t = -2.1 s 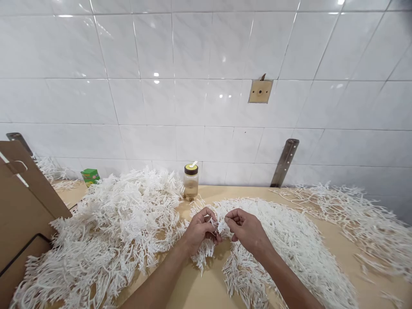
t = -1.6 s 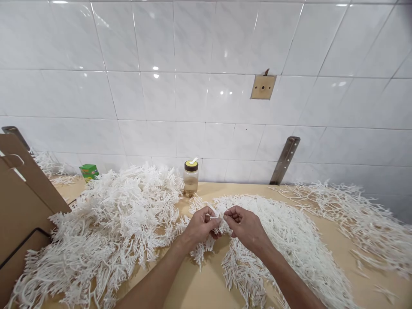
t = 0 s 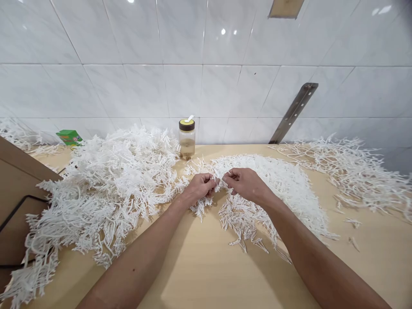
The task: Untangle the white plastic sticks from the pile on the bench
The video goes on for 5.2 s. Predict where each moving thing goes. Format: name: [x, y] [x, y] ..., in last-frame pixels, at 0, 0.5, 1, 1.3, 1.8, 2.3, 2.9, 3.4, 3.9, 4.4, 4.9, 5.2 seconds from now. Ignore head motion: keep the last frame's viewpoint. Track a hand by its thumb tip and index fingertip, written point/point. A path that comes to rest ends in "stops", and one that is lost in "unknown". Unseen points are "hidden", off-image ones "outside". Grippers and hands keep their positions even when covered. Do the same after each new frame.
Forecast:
left hand: [222, 181]/[214, 187] [222, 181]/[212, 188] [221, 180]/[214, 187] [223, 179]/[215, 187] [220, 181]/[213, 188] [218, 179]/[213, 186] [220, 179]/[218, 184] [215, 184]/[213, 187] [213, 182]/[212, 187] [211, 186]/[209, 188] [219, 177]/[212, 184] [219, 177]/[215, 183]
right hand: [225, 179]/[226, 184] [234, 174]/[232, 178] [223, 176]/[226, 184] [224, 180]/[224, 183] [225, 179]/[225, 184] [228, 174]/[227, 179] [226, 179]/[223, 184] [226, 179]/[226, 184] [224, 178]/[223, 184] [222, 189]/[221, 194] [223, 178]/[223, 182] [219, 182]/[221, 186]

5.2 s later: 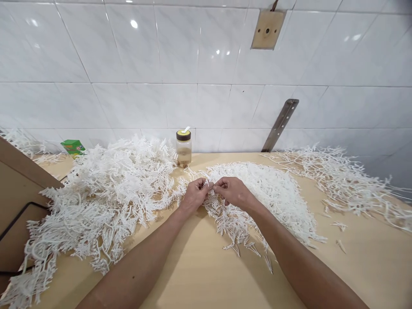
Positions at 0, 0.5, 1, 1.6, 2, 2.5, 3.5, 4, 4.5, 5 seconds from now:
left hand: [213, 184]/[210, 189] [213, 184]/[207, 191] [206, 178]/[199, 186] [213, 181]/[210, 185] [212, 181]/[208, 186] [214, 179]/[208, 185] [212, 185]/[203, 193] [212, 182]/[205, 189] [205, 187]/[201, 192] [205, 180]/[202, 189]

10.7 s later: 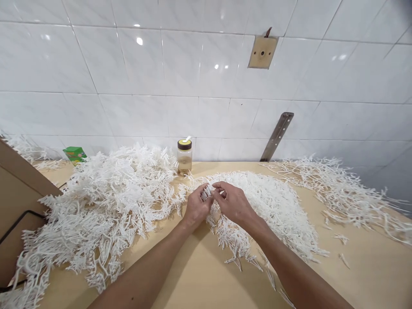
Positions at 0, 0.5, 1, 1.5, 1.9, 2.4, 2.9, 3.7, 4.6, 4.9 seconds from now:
small bunch of white plastic sticks: [209, 192] [215, 194] [213, 194] [213, 195] [210, 201] stops
left hand: [216, 196]/[211, 184] [218, 213]/[219, 186] [209, 191]/[210, 186] [213, 189]/[212, 191] [214, 188]/[214, 195] [211, 188]/[206, 193] [215, 195]/[208, 196] [214, 194]/[211, 197] [213, 197]/[208, 198] [213, 193]/[204, 198]
right hand: [216, 191]/[212, 189] [216, 190]/[214, 190] [219, 186]/[221, 189] [215, 187]/[215, 188] [212, 195]/[211, 197] [212, 191]/[212, 193] [214, 192]/[211, 194] [215, 193]/[212, 195] [215, 193]/[213, 195] [217, 192]/[215, 196]

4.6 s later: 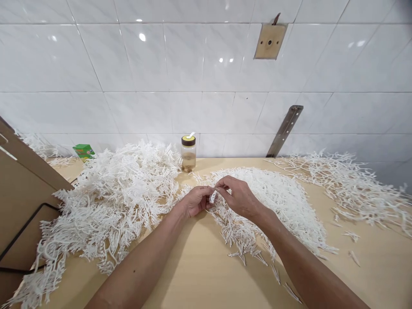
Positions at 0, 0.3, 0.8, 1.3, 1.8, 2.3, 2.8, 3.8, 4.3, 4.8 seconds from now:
left hand: [217, 192]/[212, 193] [217, 188]/[208, 193] [217, 185]/[213, 192] [218, 183]/[212, 190] [223, 191]/[211, 196] [219, 190]/[209, 197] [217, 189]/[212, 197] [211, 187]/[206, 196] [212, 187]/[206, 196] [213, 191]/[206, 198]

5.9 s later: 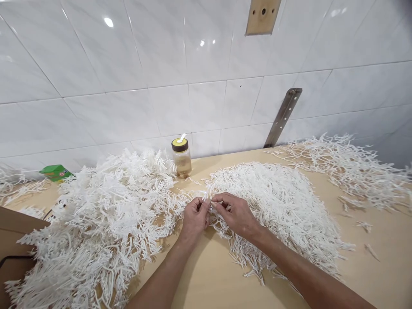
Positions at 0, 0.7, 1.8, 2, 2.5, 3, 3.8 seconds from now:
right hand: [215, 203]/[212, 204] [219, 207]/[216, 210] [216, 206]/[212, 205] [216, 207]/[213, 207] [219, 210]/[218, 216] [211, 220]/[209, 226] [223, 201]/[220, 200]

